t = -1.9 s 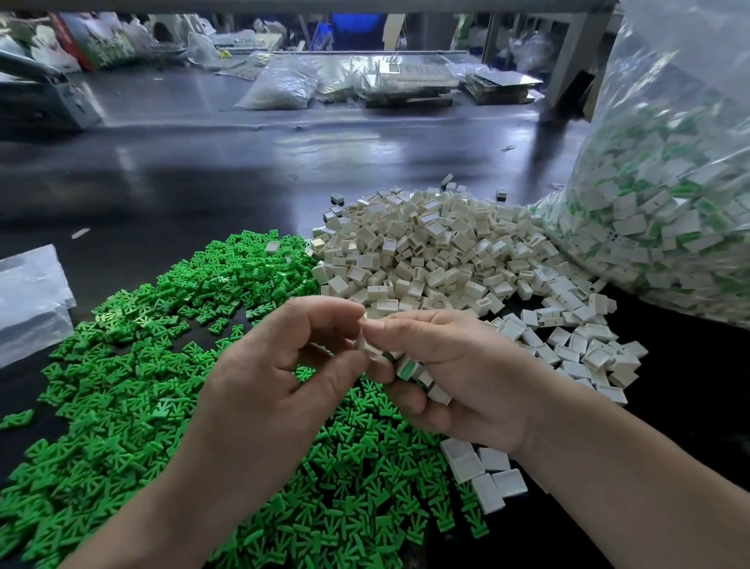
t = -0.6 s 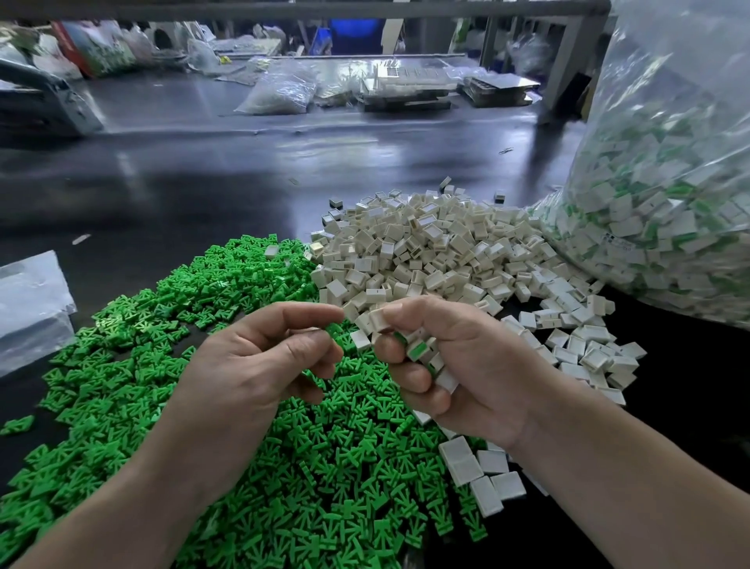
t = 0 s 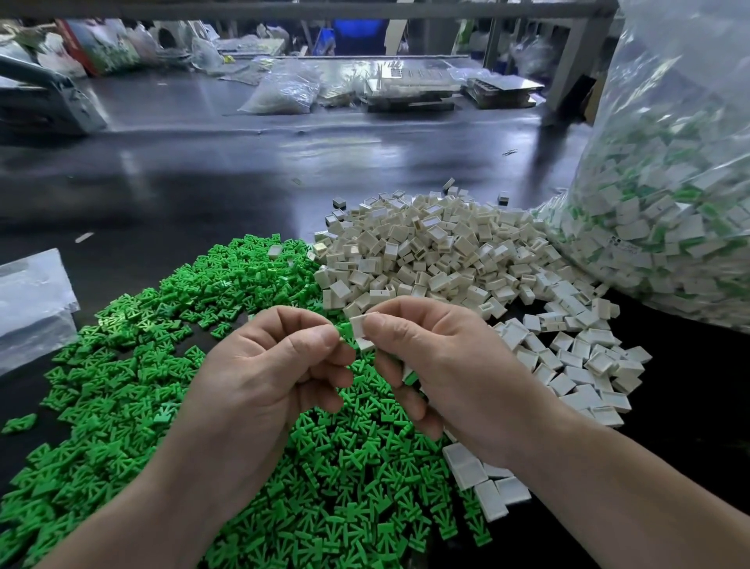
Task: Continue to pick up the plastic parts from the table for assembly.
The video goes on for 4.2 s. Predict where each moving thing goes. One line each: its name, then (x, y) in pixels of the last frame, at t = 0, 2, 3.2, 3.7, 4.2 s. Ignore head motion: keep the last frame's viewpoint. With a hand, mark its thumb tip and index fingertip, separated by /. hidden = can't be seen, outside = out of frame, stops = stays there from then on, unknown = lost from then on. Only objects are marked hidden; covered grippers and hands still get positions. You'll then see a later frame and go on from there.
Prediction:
handful of white and green plastic parts: (412, 378) (384, 407) (479, 301) (465, 308) (443, 348)
white plastic housing: (359, 327) (331, 355) (462, 262) hidden hidden
green plastic clip: (345, 333) (322, 358) (451, 263) hidden hidden
left hand: (344, 342)/(337, 339) (327, 314)/(360, 332) (399, 381)/(399, 313) (407, 405)/(402, 406) (355, 326)/(355, 337)
right hand: (363, 319)/(362, 344) (328, 347)/(328, 381) (455, 261)/(444, 249) (432, 266)/(441, 278) (399, 295)/(402, 309)

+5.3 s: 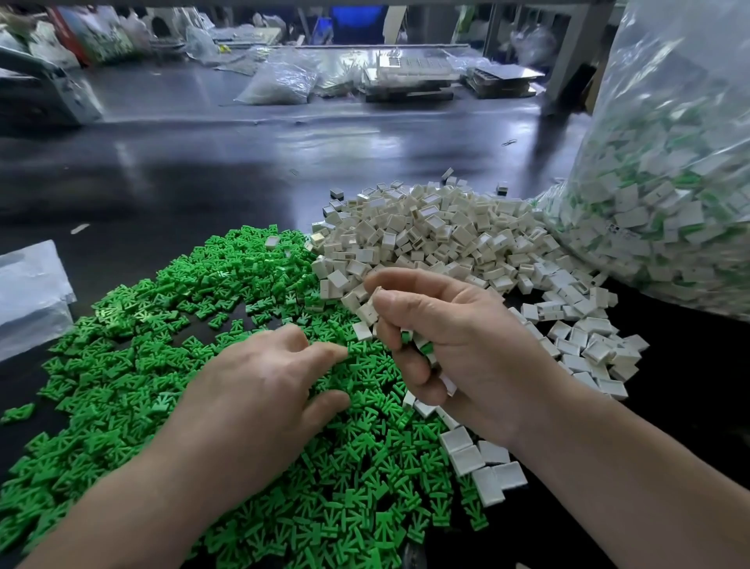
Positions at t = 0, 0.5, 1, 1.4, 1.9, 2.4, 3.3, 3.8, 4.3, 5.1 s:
handful of white and green plastic parts: (427, 353) (430, 344) (429, 352) (417, 359) hidden hidden hidden hidden (375, 402) (415, 377)
white plastic housing: (377, 298) (385, 306) (377, 304) (366, 313) (359, 317) (349, 326) (353, 332) (337, 343) (317, 357) (357, 346)
green plastic clip: hidden hidden hidden (317, 302) (344, 323) (341, 327) hidden hidden (308, 358) (344, 342)
left hand: (360, 393)/(355, 330) (362, 375)/(348, 377) (334, 335)/(337, 310) (324, 312)/(321, 314) (329, 327)/(336, 329) (333, 334)/(338, 348) (341, 326)/(353, 343) unknown
right hand: (372, 304)/(361, 290) (380, 299)/(365, 300) (374, 310)/(371, 315) (365, 309)/(365, 328) (361, 309)/(366, 341) (350, 324)/(356, 360) (354, 327)/(365, 362) (286, 399)/(265, 407) (311, 349)/(321, 378) (355, 344)/(361, 365)

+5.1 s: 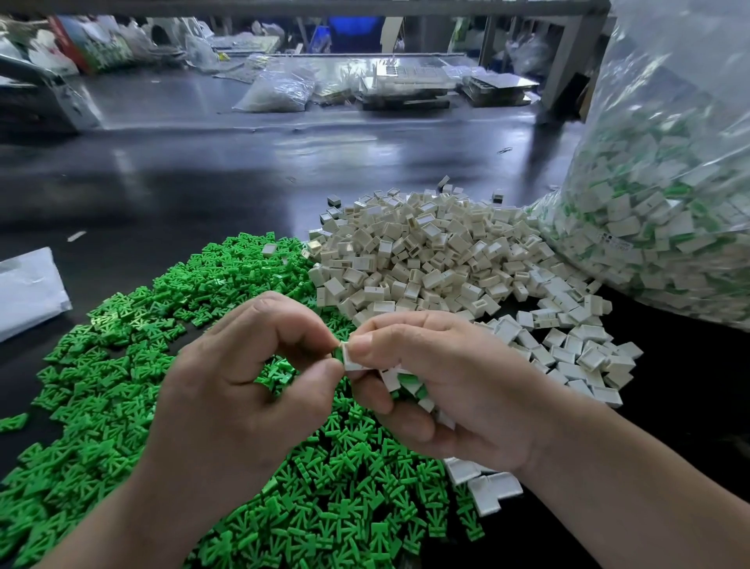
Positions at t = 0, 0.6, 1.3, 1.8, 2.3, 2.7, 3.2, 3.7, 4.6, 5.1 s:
handful of white and green plastic parts: (410, 387) (416, 373) (448, 318) (445, 331) (438, 341) (416, 376) (403, 379) (424, 371) (424, 360) (422, 364)
white plastic housing: (353, 355) (370, 343) hidden hidden hidden hidden hidden hidden hidden hidden
green plastic clip: (340, 352) (357, 340) hidden hidden hidden hidden hidden hidden hidden hidden
white plastic housing: hidden hidden hidden hidden hidden (333, 328) (347, 337) (364, 333) (373, 316) (371, 319)
left hand: (337, 349)/(338, 342) (350, 349)/(343, 332) (364, 366)/(364, 334) (354, 375)/(358, 351) (343, 345)/(341, 334) (322, 338)/(327, 310) (351, 341)/(343, 326) (381, 365)/(372, 321) (336, 392)/(334, 393) (362, 401)/(358, 381)
right hand: (351, 354)/(356, 375) (353, 321)/(362, 346) (413, 285)/(401, 275) (402, 296)/(403, 291) (394, 317)/(390, 300) (349, 342)/(353, 341) (349, 323)/(349, 360) (362, 339)/(370, 349) (367, 326)/(377, 327) (364, 327)/(375, 330)

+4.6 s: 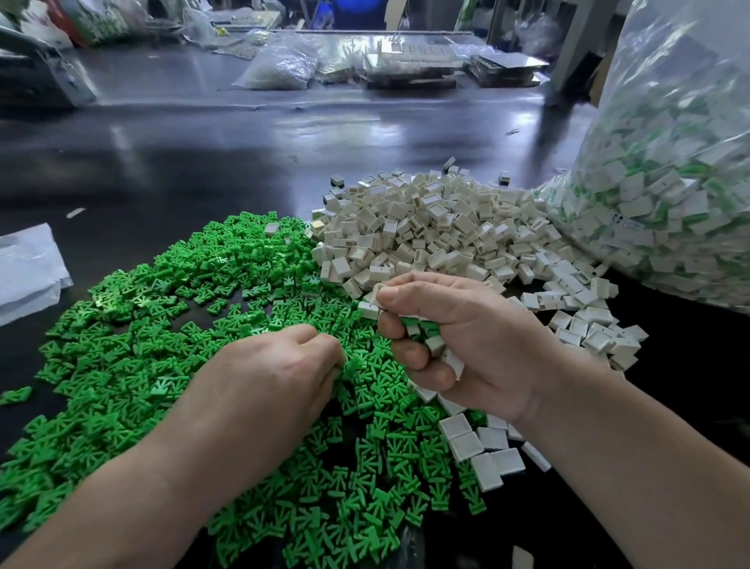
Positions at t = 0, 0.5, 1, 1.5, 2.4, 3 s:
handful of white and green plastic parts: (430, 338) (428, 341) (426, 344) (412, 361) (407, 365) (401, 371)
white plastic housing: (379, 293) (377, 296) (374, 300) (356, 316) (350, 316) (342, 323)
left hand: (340, 369)/(337, 370) (365, 379)/(362, 359) (351, 336)/(346, 326) (335, 303)/(330, 303) (329, 294)/(378, 291) (336, 301)/(367, 302)
right hand: (372, 303)/(382, 303) (370, 304)/(381, 307) (371, 309)/(379, 313) (353, 314)/(364, 336) (356, 312)/(338, 333) (346, 317)/(350, 346)

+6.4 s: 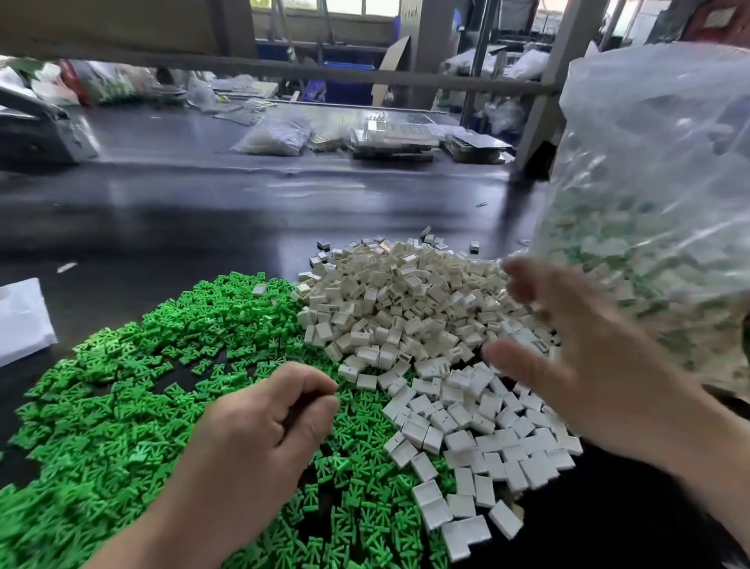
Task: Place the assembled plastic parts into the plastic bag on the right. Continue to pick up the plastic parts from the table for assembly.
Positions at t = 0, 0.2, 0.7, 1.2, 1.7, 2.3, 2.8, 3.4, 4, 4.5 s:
handful of white plastic housings: hidden hidden hidden hidden (387, 359) (406, 365) (402, 381) (390, 389) (400, 396) hidden
left hand: (339, 418)/(347, 395) (342, 422)/(345, 386) (371, 472)/(345, 355) (328, 403)/(306, 351) (318, 375)/(319, 362) (320, 393)/(323, 373) (322, 393)/(315, 401) (328, 382)/(309, 362) (314, 386)/(324, 369) (320, 388)/(329, 368)
right hand: (468, 351)/(486, 251) (445, 557)/(437, 392) (361, 408)/(378, 325) (351, 366)/(359, 320) (354, 352)/(365, 342) (387, 339)/(376, 332) (382, 313)/(363, 356) (358, 348)/(364, 358) (356, 349)/(342, 339) (355, 367)/(345, 355)

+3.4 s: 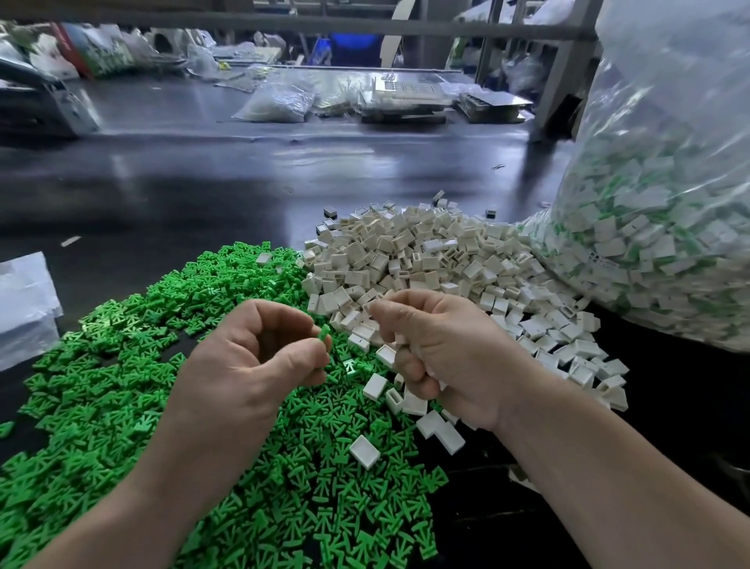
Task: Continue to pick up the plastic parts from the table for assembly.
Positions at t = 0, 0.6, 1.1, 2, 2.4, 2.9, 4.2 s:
handful of white plastic housings: (401, 355) (411, 363) hidden hidden hidden (392, 384) (398, 390)
green plastic clip: (325, 337) (328, 337) (333, 337) (335, 341) (340, 343) (330, 346) (330, 337)
white plastic housing: hidden (361, 319) (364, 330) (351, 343) (346, 343) (340, 347) (338, 339)
left hand: (333, 347)/(314, 327) (319, 351)/(329, 334) (324, 353)/(334, 333) (326, 350)/(334, 334) (333, 359)/(340, 344) (327, 338)/(356, 323) (328, 346)/(347, 320)
right hand: (366, 313)/(373, 323) (364, 314)/(348, 303) (363, 332)/(352, 320) (345, 350)/(331, 363) (337, 355)/(334, 359) (343, 344)/(355, 373) (338, 333)/(346, 379)

